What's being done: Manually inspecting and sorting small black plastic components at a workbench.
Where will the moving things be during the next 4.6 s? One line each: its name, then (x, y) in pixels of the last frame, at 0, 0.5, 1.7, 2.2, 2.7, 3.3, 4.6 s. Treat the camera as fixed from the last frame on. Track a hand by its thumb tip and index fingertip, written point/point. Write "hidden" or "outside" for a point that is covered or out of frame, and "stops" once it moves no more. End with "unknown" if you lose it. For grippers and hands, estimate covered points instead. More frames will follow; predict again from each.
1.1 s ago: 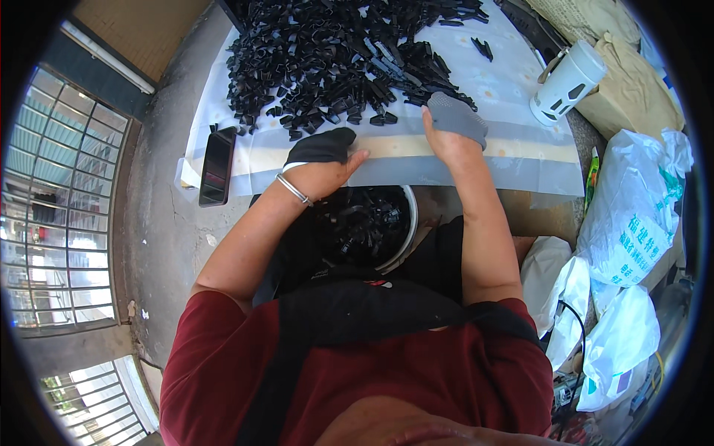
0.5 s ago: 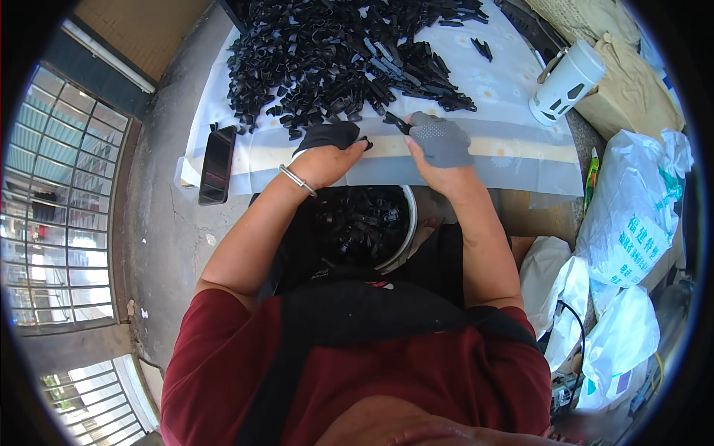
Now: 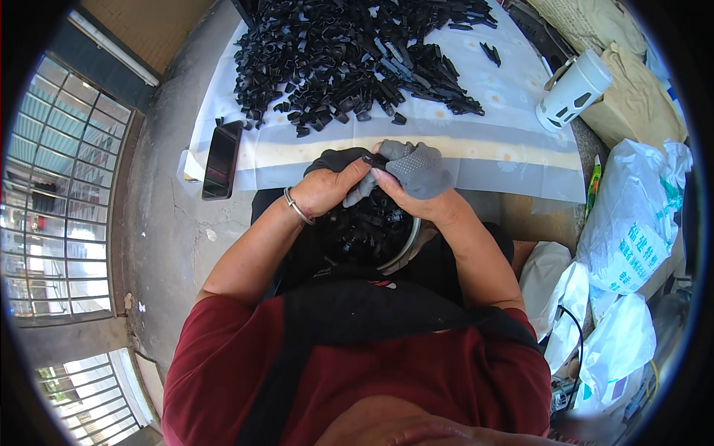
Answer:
long black plastic piece: hidden hidden hidden hidden (402, 132) (386, 154) (383, 163)
small black plastic clip: (398, 118) (398, 118) (398, 118) (393, 123) (387, 128) (371, 152) hidden
left hand: (363, 166)/(367, 165) (353, 141)/(363, 164) (365, 166)/(344, 167) (401, 111)/(408, 104) (375, 142)/(384, 129) (360, 142)/(372, 167) (369, 152)/(369, 167)
right hand: (376, 174)/(378, 156) (385, 171)/(392, 158) (444, 115)/(456, 112) (455, 120)/(459, 112) (406, 143)/(409, 124) (391, 171)/(397, 158) (388, 178)/(393, 164)

